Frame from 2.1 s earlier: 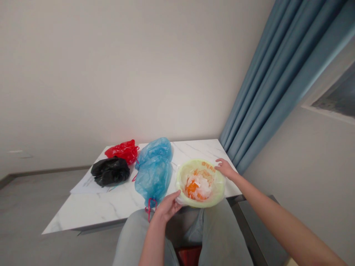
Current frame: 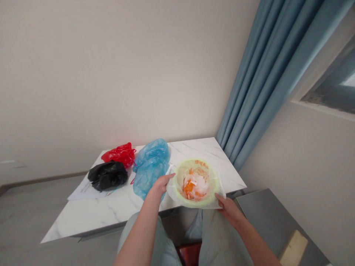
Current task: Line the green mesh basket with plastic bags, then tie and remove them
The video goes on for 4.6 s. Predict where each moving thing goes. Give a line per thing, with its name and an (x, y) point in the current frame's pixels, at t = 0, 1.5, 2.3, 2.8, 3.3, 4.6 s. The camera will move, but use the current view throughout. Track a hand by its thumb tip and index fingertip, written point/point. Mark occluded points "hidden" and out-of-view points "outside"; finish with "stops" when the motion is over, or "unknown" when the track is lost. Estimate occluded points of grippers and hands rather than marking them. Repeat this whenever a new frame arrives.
white plastic bag with orange print: (196, 185) (194, 181) (196, 181) (197, 184) (197, 183) (195, 176)
right hand: (215, 194)/(223, 204) (219, 159)/(216, 163) (203, 163)/(203, 165) (196, 157)/(196, 159) (209, 159)/(212, 158) (235, 160)/(235, 162)

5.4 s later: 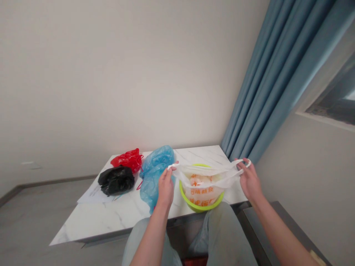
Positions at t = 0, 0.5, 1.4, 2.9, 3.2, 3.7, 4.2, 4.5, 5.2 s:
white plastic bag with orange print: (203, 187) (209, 199) (208, 201) (209, 201) (208, 201) (209, 199) (206, 196) (210, 192) (206, 192)
right hand: (243, 164)/(243, 160) (221, 171)/(220, 170) (206, 182)/(207, 190) (209, 189)/(204, 193) (208, 187)/(206, 196) (209, 184)/(204, 188) (209, 188)/(208, 180) (216, 186)/(212, 190) (216, 180)/(215, 184)

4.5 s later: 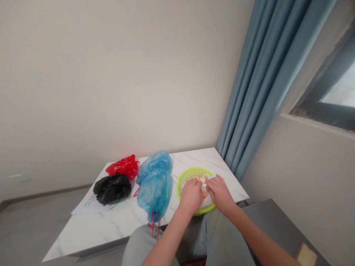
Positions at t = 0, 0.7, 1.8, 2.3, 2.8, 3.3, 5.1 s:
white plastic bag with orange print: (205, 194) (201, 194) (203, 189) (189, 190) (173, 217) (32, 242) (117, 218)
black plastic bag: (112, 188) (112, 188) (112, 188) (112, 188) (112, 188) (112, 188) (116, 182)
left hand: (199, 188)/(202, 189) (195, 177)/(199, 176) (188, 171)/(190, 169) (211, 181)/(213, 174) (142, 190)/(143, 181) (79, 199)/(77, 193) (137, 171)/(130, 177)
right hand: (211, 188)/(207, 192) (211, 183)/(210, 186) (222, 177)/(217, 173) (214, 190)/(210, 172) outside/(229, 263) outside outside

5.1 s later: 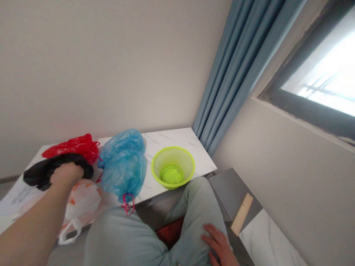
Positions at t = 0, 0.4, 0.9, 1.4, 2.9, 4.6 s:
green mesh basket: (172, 168) (172, 168) (172, 168) (172, 168) (178, 174) (244, 262)
black plastic bag: (57, 169) (76, 118) (212, 199) (216, 221) (223, 206) (206, 213)
left hand: (93, 154)/(84, 162) (83, 136)/(76, 123) (212, 248)/(200, 227) outside/(150, 238) (174, 184)/(173, 181) (201, 263)/(195, 231)
right hand: (212, 253)/(201, 238) (212, 229)/(208, 208) (252, 217)/(225, 208) (248, 226)/(233, 210) (239, 209)/(233, 198) (221, 230)/(210, 220)

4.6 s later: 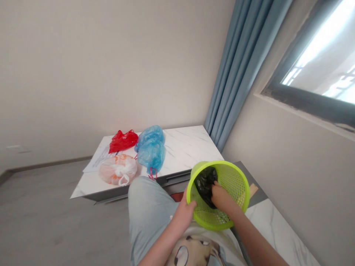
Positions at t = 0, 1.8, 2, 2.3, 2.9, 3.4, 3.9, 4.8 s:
green mesh basket: (218, 195) (183, 153) stops
black plastic bag: (206, 185) (215, 184) (216, 181) (212, 188) (205, 192) (201, 176) (205, 180) (194, 172)
left hand: (195, 203)/(194, 188) (174, 154)/(174, 157) (171, 155)/(171, 156) (210, 188)/(208, 170) (193, 182)/(196, 178) (168, 171)/(173, 173) (189, 174)/(181, 160) (160, 168)/(162, 162)
right hand: (215, 194)/(208, 189) (228, 173)/(226, 167) (238, 170)/(225, 166) (218, 180)/(217, 172) (215, 181)/(213, 183) (229, 167)/(224, 164) (224, 174)/(223, 175) (229, 164)/(231, 160)

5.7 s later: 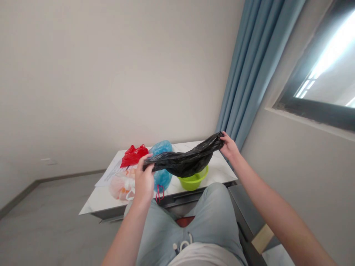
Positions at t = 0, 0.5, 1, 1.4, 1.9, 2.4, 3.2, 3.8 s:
black plastic bag: (187, 160) (191, 171) (191, 169) (192, 168) (190, 167) (190, 168) (191, 168) (192, 172)
left hand: (154, 163)/(153, 156) (172, 172)/(171, 172) (172, 163)/(170, 167) (180, 162)/(181, 159) (177, 156)/(178, 157) unknown
right hand: (220, 139)/(223, 133) (210, 159)/(208, 158) (207, 155)/(209, 159) (205, 155)/(205, 156) (199, 154)/(200, 157) (204, 160)/(204, 162) (209, 180)/(207, 179) (209, 189)/(206, 187)

